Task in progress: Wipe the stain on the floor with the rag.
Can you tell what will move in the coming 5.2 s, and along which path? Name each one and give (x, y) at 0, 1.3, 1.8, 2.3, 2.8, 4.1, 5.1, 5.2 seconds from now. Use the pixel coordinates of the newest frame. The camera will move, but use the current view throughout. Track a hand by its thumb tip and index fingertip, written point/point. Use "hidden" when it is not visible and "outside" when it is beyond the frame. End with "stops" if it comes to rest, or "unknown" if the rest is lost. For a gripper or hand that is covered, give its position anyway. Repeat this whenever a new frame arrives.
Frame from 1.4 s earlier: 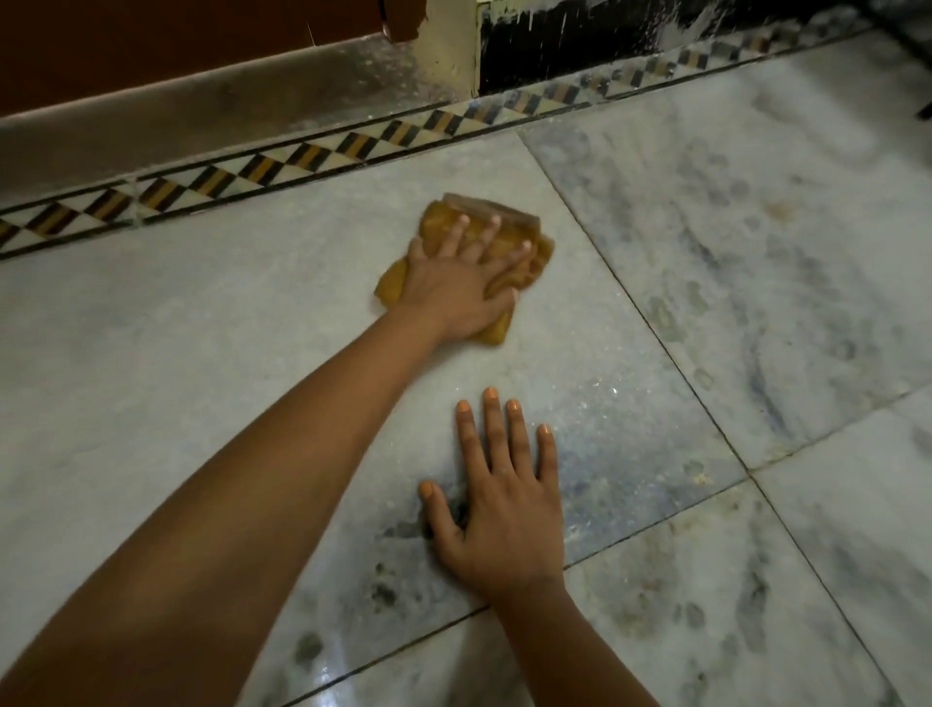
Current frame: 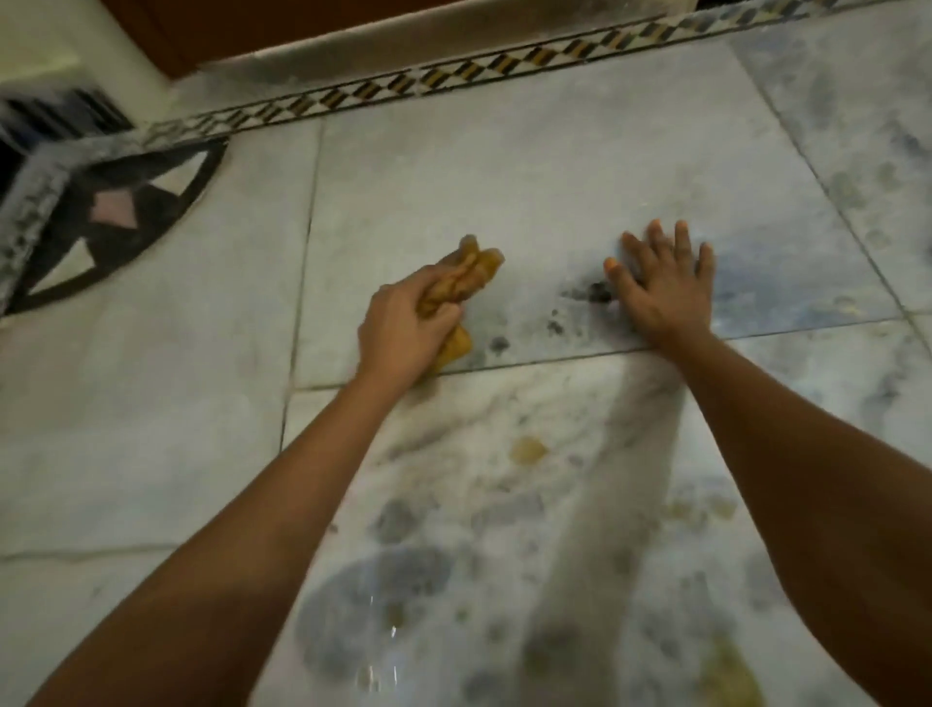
mustard yellow rag: (457, 299) (326, 595) (409, 585) (453, 550) (522, 535) (731, 516) (823, 433) (813, 437)
left hand: (452, 306)/(458, 259) (383, 585)/(369, 508) (471, 591)/(468, 510) (508, 571)/(514, 498) (584, 577)/(593, 498) (778, 575)/(818, 517) (892, 491)/(915, 436) (896, 495)/(903, 429)
right hand: (608, 268)/(629, 237) (562, 598)/(574, 505) outside/(800, 616) (772, 703)/(794, 611) (770, 702)/(791, 612) outside stops

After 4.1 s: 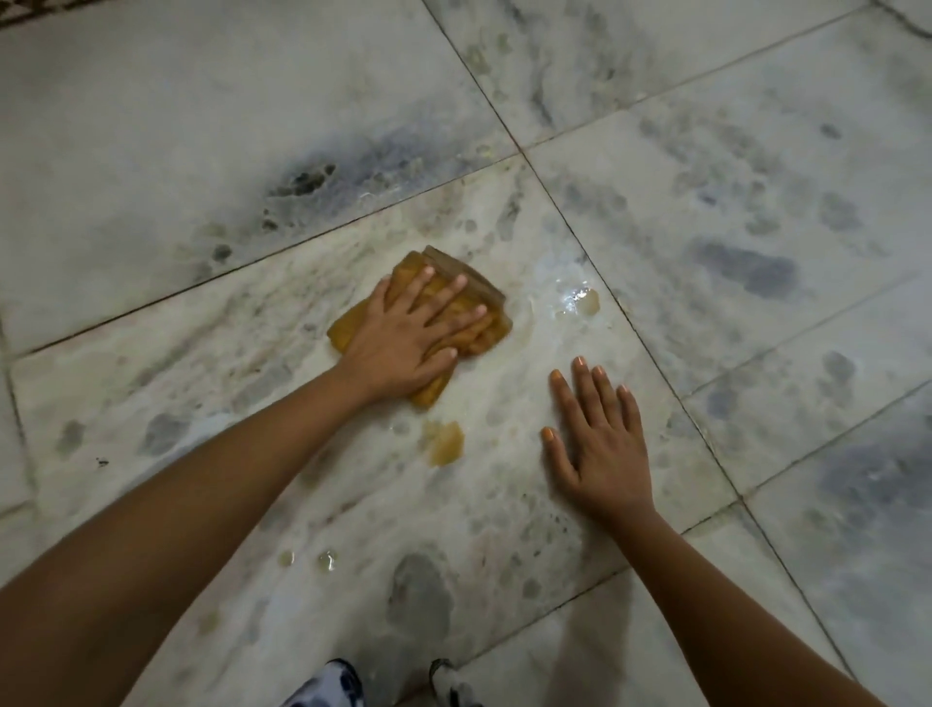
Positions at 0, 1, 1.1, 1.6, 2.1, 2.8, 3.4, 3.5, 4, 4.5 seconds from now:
mustard yellow rag: (422, 324) (475, 247) (469, 252) (376, 338) (420, 379) (520, 363) (362, 419) (381, 437) (281, 459) (310, 459)
left hand: (456, 350)/(477, 304) (517, 271)/(530, 232) (519, 273)/(521, 229) (434, 342)/(414, 296) (460, 375)/(457, 325) (569, 379)/(586, 333) (404, 415)/(402, 365) (436, 438)/(436, 383) (327, 454)/(329, 400) (351, 461)/(359, 405)
right hand: (549, 425)/(559, 367) (549, 424)/(560, 368) (550, 424)/(559, 370) (548, 432)/(562, 372) (544, 448)/(552, 391) (650, 480)/(658, 424) (643, 482)/(656, 423) (619, 477)/(629, 416) (477, 457)/(477, 397) (470, 463)/(470, 401)

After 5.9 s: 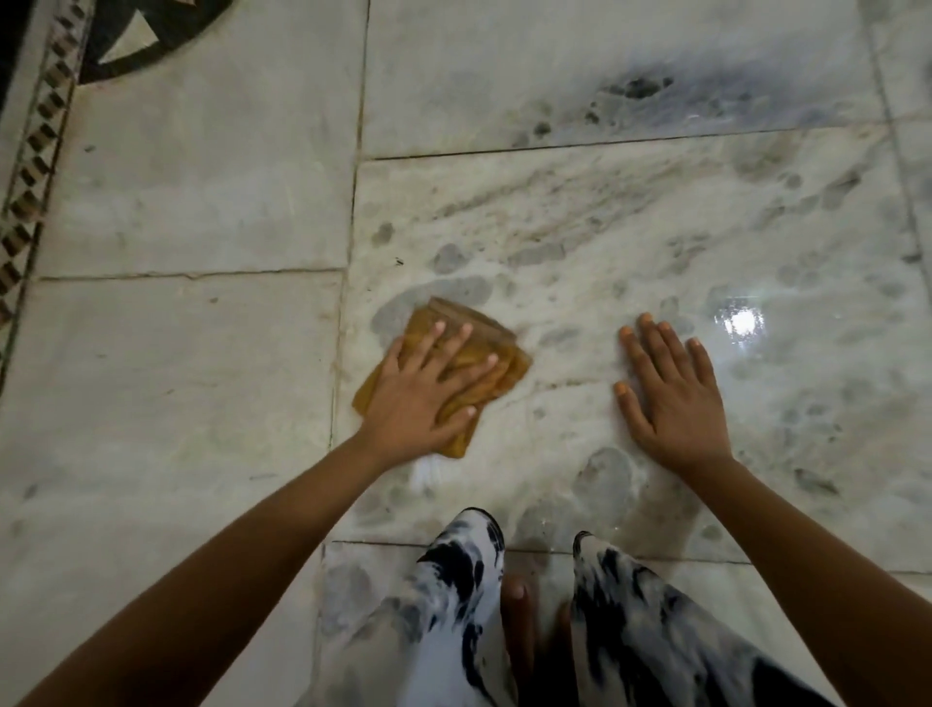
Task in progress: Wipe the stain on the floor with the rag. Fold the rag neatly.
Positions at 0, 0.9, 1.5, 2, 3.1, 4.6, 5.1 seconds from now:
mustard yellow rag: (443, 375) (398, 289) (463, 376) (506, 323) hidden hidden hidden
left hand: (477, 405)/(492, 350) (445, 294)/(442, 247) (499, 379)/(510, 332) (517, 279)/(542, 270) unknown
right hand: (621, 381)/(630, 328) (620, 382)/(628, 330) (622, 380)/(627, 325) (684, 309)/(695, 254) unknown

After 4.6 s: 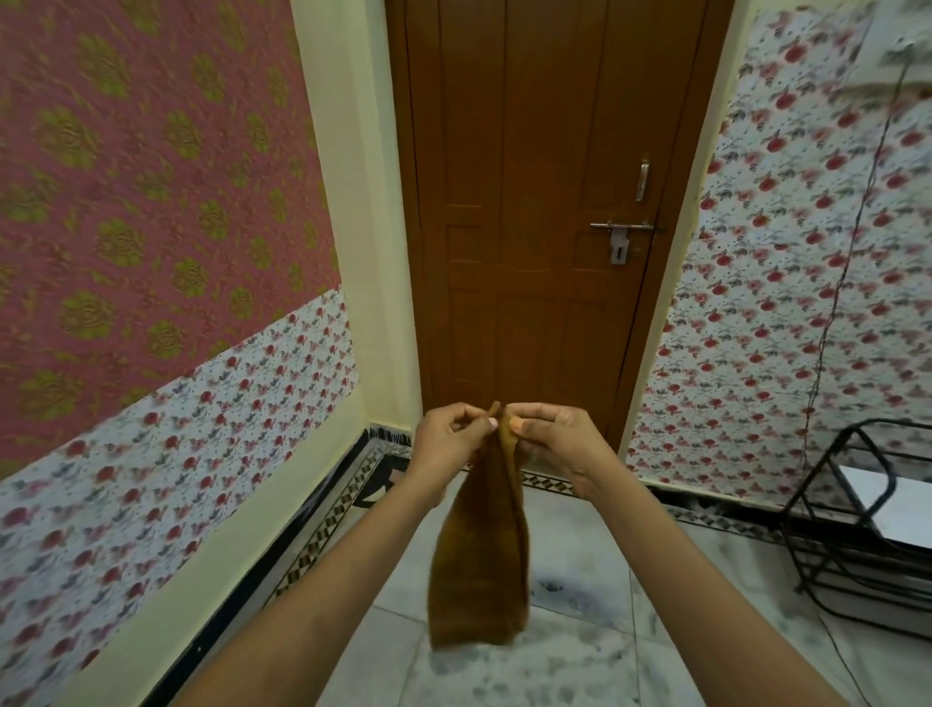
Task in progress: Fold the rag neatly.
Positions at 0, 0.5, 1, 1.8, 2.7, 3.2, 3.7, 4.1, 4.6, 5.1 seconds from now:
mustard yellow rag: (482, 542) (451, 439) (492, 456) (475, 469) (488, 488) (517, 453) (510, 471) (523, 443) (545, 456) (522, 410)
left hand: (496, 417)/(497, 419) (389, 328)/(398, 331) (406, 340)/(418, 331) (478, 349)/(487, 342) (498, 370)/(499, 368) (518, 378)/(516, 377) (491, 437)/(486, 438) (458, 421)/(480, 404) (464, 403)/(465, 413) (461, 322)/(464, 324)
right hand: (511, 422)/(502, 414) (580, 410)/(568, 402) (638, 397)/(636, 386) (491, 368)/(484, 356) (513, 369)/(513, 361) (524, 372)/(524, 366) (546, 364)/(549, 358) (599, 380)/(598, 377) (623, 372)/(623, 370) (627, 369)/(621, 373)

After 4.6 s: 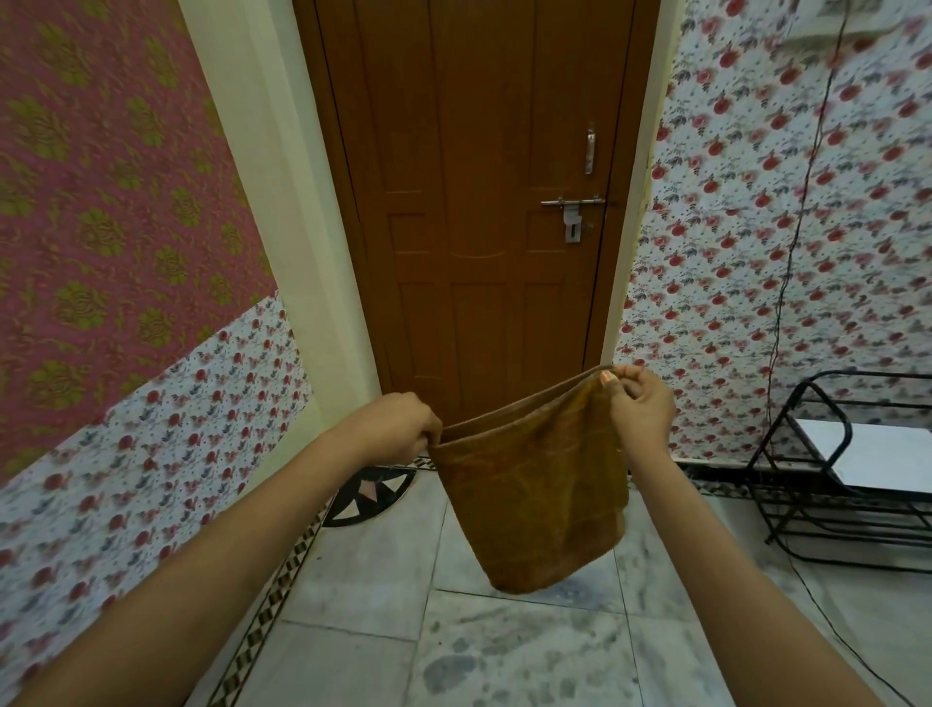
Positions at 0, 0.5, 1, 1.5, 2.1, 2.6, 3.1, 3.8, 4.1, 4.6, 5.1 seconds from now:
mustard yellow rag: (534, 485) (502, 435) (508, 485) (482, 465) (484, 462) (490, 458) (453, 448) (471, 497) (455, 489) (522, 533) (797, 565)
left hand: (433, 436)/(436, 445) (418, 340)/(421, 343) (504, 386)/(500, 382) (477, 379)/(485, 368) (464, 402)/(467, 373) (528, 351)/(523, 354) (389, 358)/(388, 363) (477, 449)/(467, 449) (440, 451)/(446, 448) (470, 523)/(485, 503) (757, 585)/(724, 508)
right hand: (608, 376)/(607, 373) (613, 372)/(606, 376) (519, 386)/(524, 389) (527, 399)/(544, 384) (491, 378)/(491, 374) (500, 476)/(495, 456) (528, 485)/(535, 483) (500, 413)/(468, 446) (506, 458)/(500, 481) (554, 520)/(556, 517) (831, 547)/(820, 549)

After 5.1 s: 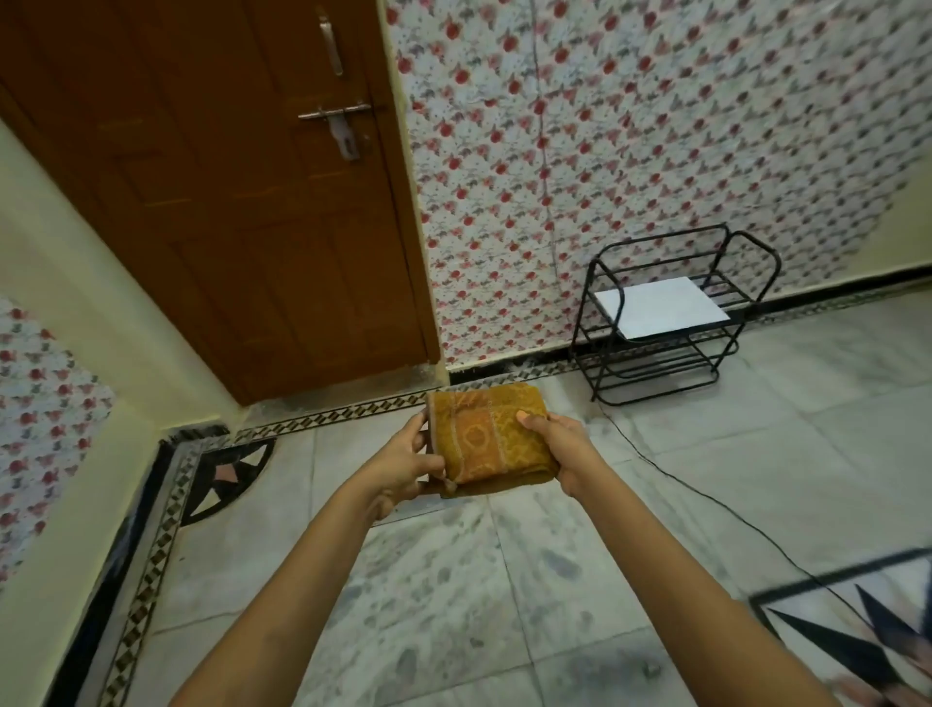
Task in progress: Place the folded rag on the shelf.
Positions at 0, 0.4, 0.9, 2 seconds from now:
mustard yellow rag: (491, 437) (620, 376) (672, 286) (667, 268)
left hand: (448, 468)/(435, 406) (583, 396)/(580, 339) (649, 279)/(650, 270) (665, 268)/(650, 265)
right hand: (514, 413)/(517, 416) (638, 367)/(638, 361) (689, 286)/(691, 278) (681, 269)/(678, 264)

